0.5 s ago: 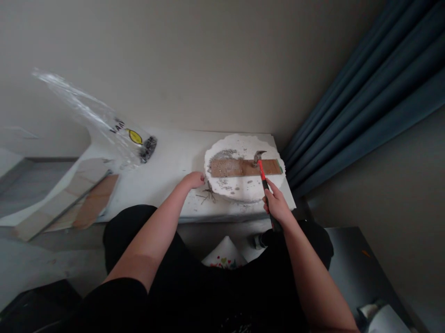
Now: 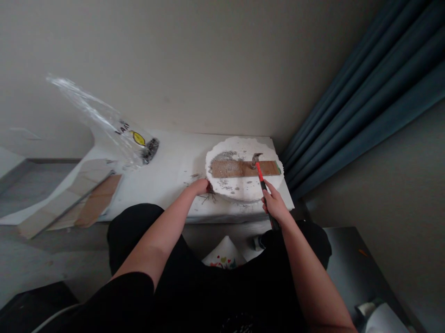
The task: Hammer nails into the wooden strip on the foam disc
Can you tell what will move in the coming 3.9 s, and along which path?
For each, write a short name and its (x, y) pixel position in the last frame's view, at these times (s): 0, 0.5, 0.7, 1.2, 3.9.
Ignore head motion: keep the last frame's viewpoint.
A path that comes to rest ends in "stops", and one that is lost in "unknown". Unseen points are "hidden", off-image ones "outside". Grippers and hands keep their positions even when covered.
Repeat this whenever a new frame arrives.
small metal nail: hidden (211, 163) (228, 165) (240, 165) (239, 167)

